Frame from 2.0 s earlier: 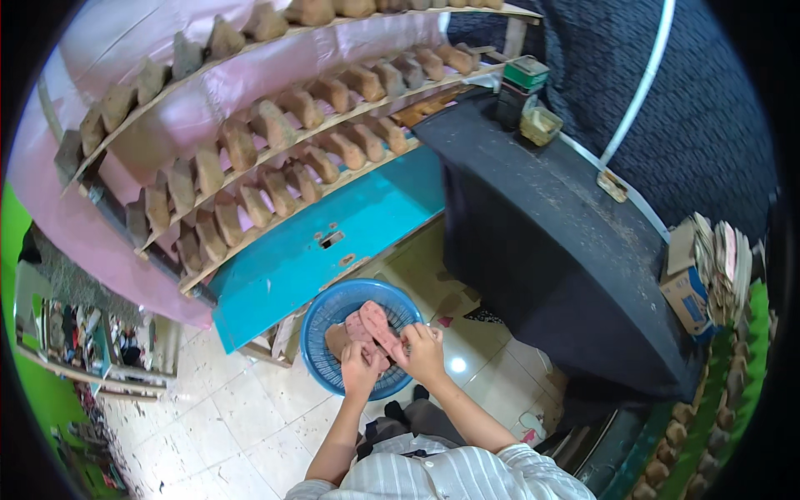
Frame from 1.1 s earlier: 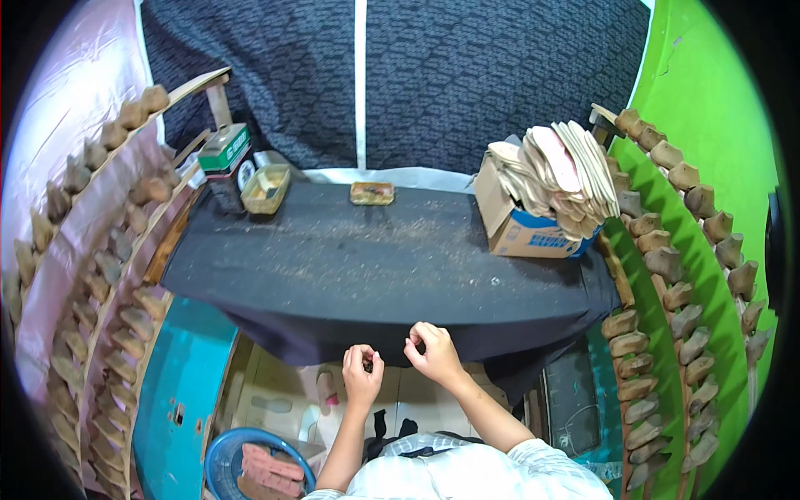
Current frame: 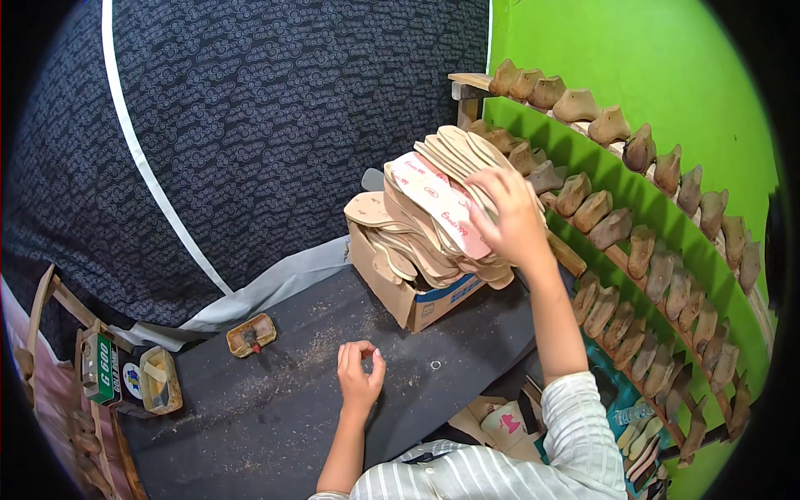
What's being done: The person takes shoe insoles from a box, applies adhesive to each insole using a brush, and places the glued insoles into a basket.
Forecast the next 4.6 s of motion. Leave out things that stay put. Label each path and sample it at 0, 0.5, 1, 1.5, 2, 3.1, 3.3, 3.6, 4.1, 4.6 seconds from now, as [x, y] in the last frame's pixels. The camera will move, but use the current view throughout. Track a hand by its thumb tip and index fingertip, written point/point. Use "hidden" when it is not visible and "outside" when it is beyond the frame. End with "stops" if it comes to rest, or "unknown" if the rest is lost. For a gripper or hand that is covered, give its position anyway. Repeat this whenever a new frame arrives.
tan insole: hidden hidden [511, 174] [470, 233] [297, 386] [267, 403] stops
red-handled glue brush: [252, 343] [252, 343] [252, 343] [252, 343] [252, 343] [256, 341] [255, 342] [258, 340] [241, 394] [239, 409]
left hand: [376, 353]/[372, 351] [391, 337]/[388, 335] [400, 329]/[398, 327] [394, 342]/[385, 336] [297, 416]/[279, 390] [268, 431]/[280, 401] [268, 432]/[276, 400] [262, 428]/[275, 399] [248, 419]/[271, 398] [248, 419]/[265, 399]
right hand: [475, 206]/[475, 184] [470, 160]/[466, 133] [471, 157]/[464, 123] [402, 305]/[382, 275] [260, 444]/[224, 423] [263, 348]/[254, 333] [262, 347]/[251, 339] [271, 344]/[257, 336] [257, 408]/[244, 398] [254, 424]/[240, 415]

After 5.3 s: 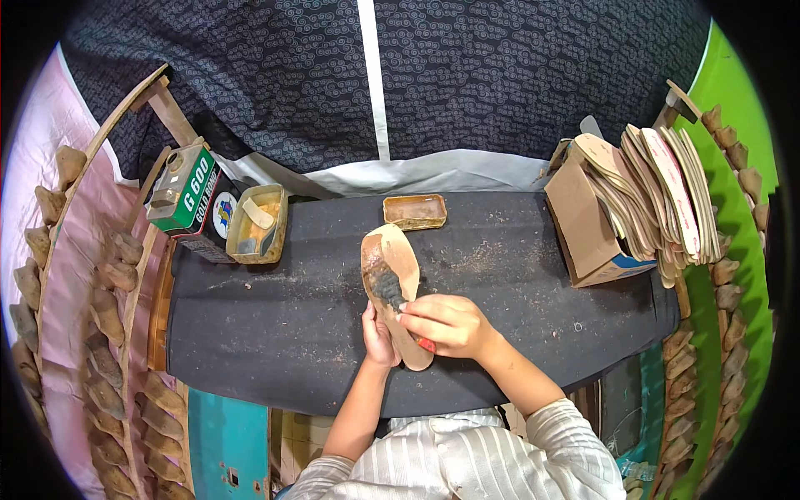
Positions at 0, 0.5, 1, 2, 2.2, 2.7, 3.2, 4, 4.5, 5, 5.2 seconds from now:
tan insole: [396, 296] [378, 285] [360, 276] [367, 285] [369, 284] [370, 288] [349, 282] [334, 277] [315, 276] [302, 283] [305, 280]
red-handled glue brush: [402, 312] [406, 337] [413, 347] [437, 219] [436, 218] [447, 207] [389, 322] [400, 355] [408, 364] [418, 363] [411, 354]
left hand: [363, 303]/[396, 286] [347, 294]/[393, 284] [332, 287]/[375, 271] [333, 296]/[380, 283] [335, 294]/[383, 282] [335, 296]/[382, 286] [313, 296]/[358, 278] [299, 288]/[347, 270] [288, 291]/[323, 264] [276, 301]/[305, 269] [277, 299]/[309, 268]
right hand: [415, 333]/[404, 320] [419, 357]/[410, 349] [422, 364]/[416, 354] [445, 227]/[437, 213] [447, 224]/[437, 212] [454, 215]/[446, 201] [405, 339]/[398, 329] [416, 373]/[406, 364] [423, 379]/[415, 373] [431, 378]/[421, 370] [426, 375]/[420, 363]

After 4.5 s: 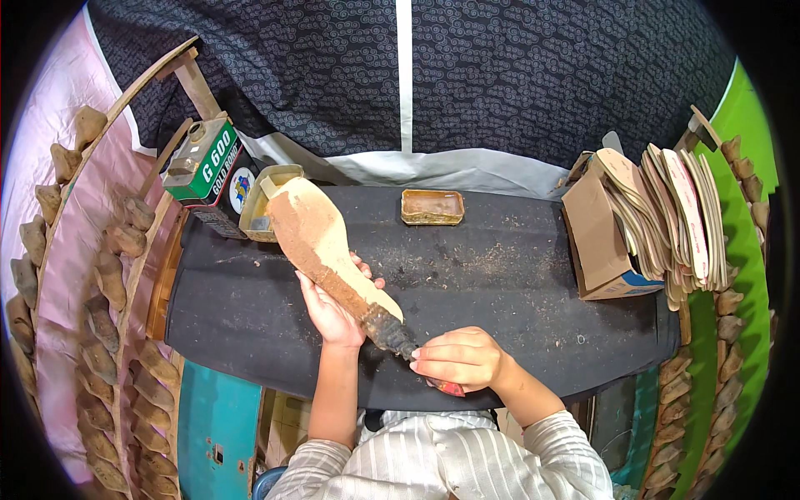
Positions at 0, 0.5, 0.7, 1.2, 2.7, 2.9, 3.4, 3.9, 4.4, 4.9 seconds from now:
tan insole: [329, 257] [315, 263] [318, 261] [315, 260] [344, 269] [344, 271] [345, 268] [340, 269] [338, 269] [310, 277]
red-handled glue brush: [414, 354] [425, 354] [418, 344] [425, 359] [469, 213] [462, 212] [461, 237] [407, 329] [408, 334] [412, 346]
left hand: [300, 270]/[338, 246] [286, 278]/[319, 249] [288, 277]/[323, 249] [288, 274]/[318, 246] [305, 280]/[354, 263] [306, 281]/[355, 263] [307, 279]/[355, 260] [303, 283]/[338, 260] [292, 292]/[329, 264] [279, 296]/[317, 268]
right hand: [426, 372]/[419, 364] [434, 372]/[426, 362] [429, 368]/[425, 355] [437, 374]/[428, 365] [482, 223]/[473, 209] [469, 218]/[462, 207] [465, 252]/[460, 236] [422, 352]/[412, 341] [421, 357]/[415, 349] [427, 370]/[421, 363]

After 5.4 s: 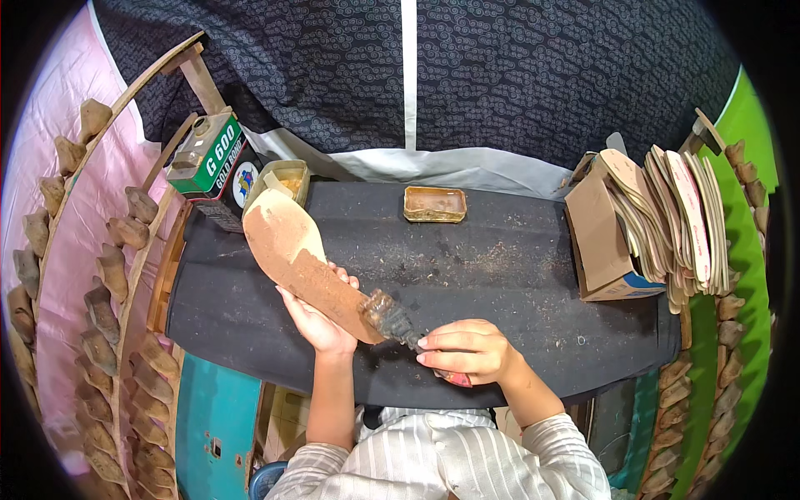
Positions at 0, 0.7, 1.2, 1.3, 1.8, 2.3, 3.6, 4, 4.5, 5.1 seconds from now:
tan insole: [306, 269] [302, 272] [299, 272] [300, 274] [314, 274] [341, 280] [371, 283] [366, 281] [371, 285] [358, 280]
red-handled glue brush: [416, 343] [431, 347] [425, 352] [432, 353] [452, 302] [458, 206] [402, 252] [438, 235] [424, 237] [438, 251]
left hand: [277, 286]/[315, 260] [274, 288]/[311, 263] [269, 292]/[307, 265] [271, 291]/[307, 266] [281, 289]/[319, 263] [305, 289]/[351, 278] [331, 292]/[383, 281] [323, 295]/[375, 284] [329, 296]/[379, 287] [318, 295]/[369, 284]
right hand: [438, 366]/[427, 359] [445, 368]/[434, 359] [441, 372]/[431, 363] [443, 372]/[434, 362] [463, 318]/[459, 304] [470, 215]/[459, 199] [422, 274]/[409, 262] [442, 258]/[439, 238] [434, 264]/[425, 247] [446, 271]/[444, 254]

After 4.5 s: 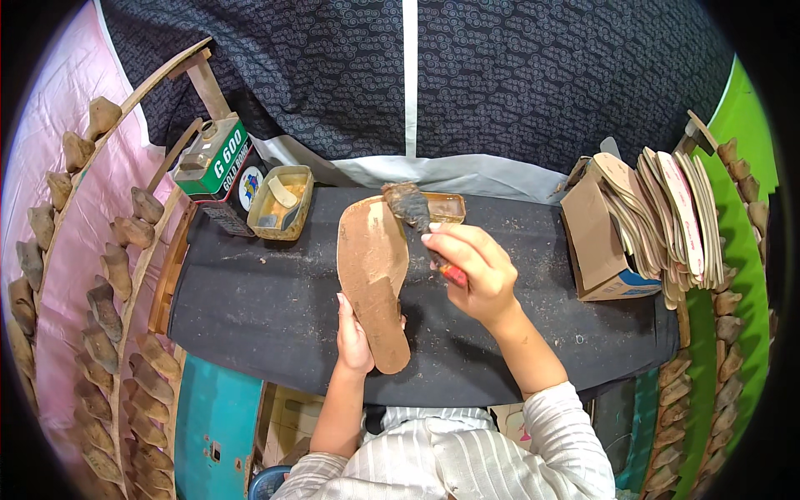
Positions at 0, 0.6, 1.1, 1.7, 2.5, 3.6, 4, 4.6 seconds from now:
tan insole: [374, 284] [361, 280] [360, 279] [363, 280] [356, 278] [346, 281] [355, 281] [340, 279]
red-handled glue brush: [426, 234] [439, 246] [424, 263] [405, 265] [403, 303] [460, 206] [421, 238] [413, 280]
left hand: [333, 294]/[382, 286] [322, 293]/[372, 283] [322, 293]/[371, 281] [321, 292]/[371, 278] [312, 290]/[359, 272] [308, 294]/[358, 284] [318, 292]/[369, 284] [302, 294]/[351, 280]
right hand: [435, 260]/[427, 242] [447, 266]/[445, 247] [429, 291]/[427, 270] [416, 295]/[410, 281] [418, 334]/[410, 323] [471, 218]/[461, 203] [433, 261]/[427, 241] [425, 299]/[413, 289]

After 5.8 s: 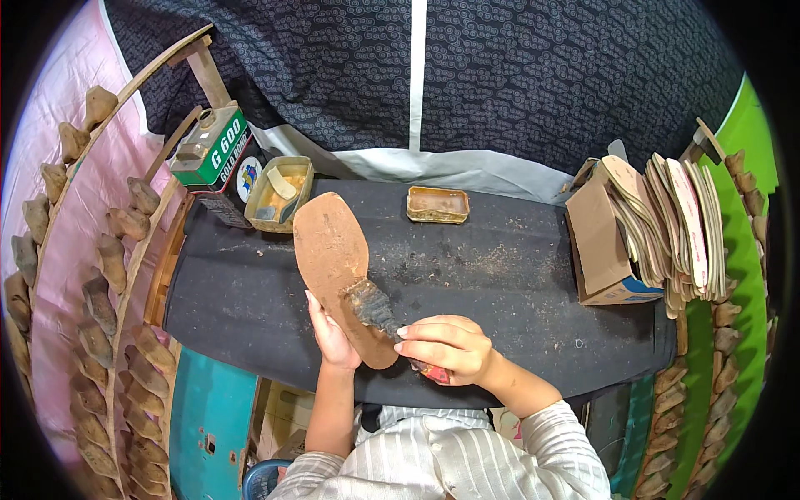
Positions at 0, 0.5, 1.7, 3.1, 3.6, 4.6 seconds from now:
tan insole: [341, 279] [349, 280] [360, 284] [362, 311] [374, 370] outside
red-handled glue brush: [400, 334] [400, 319] [454, 207] [448, 212] stops
left hand: [301, 294]/[336, 273] [305, 292]/[348, 267] [322, 290]/[373, 285] [318, 317]/[376, 316] [351, 415]/[352, 385] outside
right hand: [409, 358]/[401, 344] [412, 345]/[405, 333] [461, 216]/[456, 203] [388, 263]/[378, 252] [396, 325]/[382, 317] outside

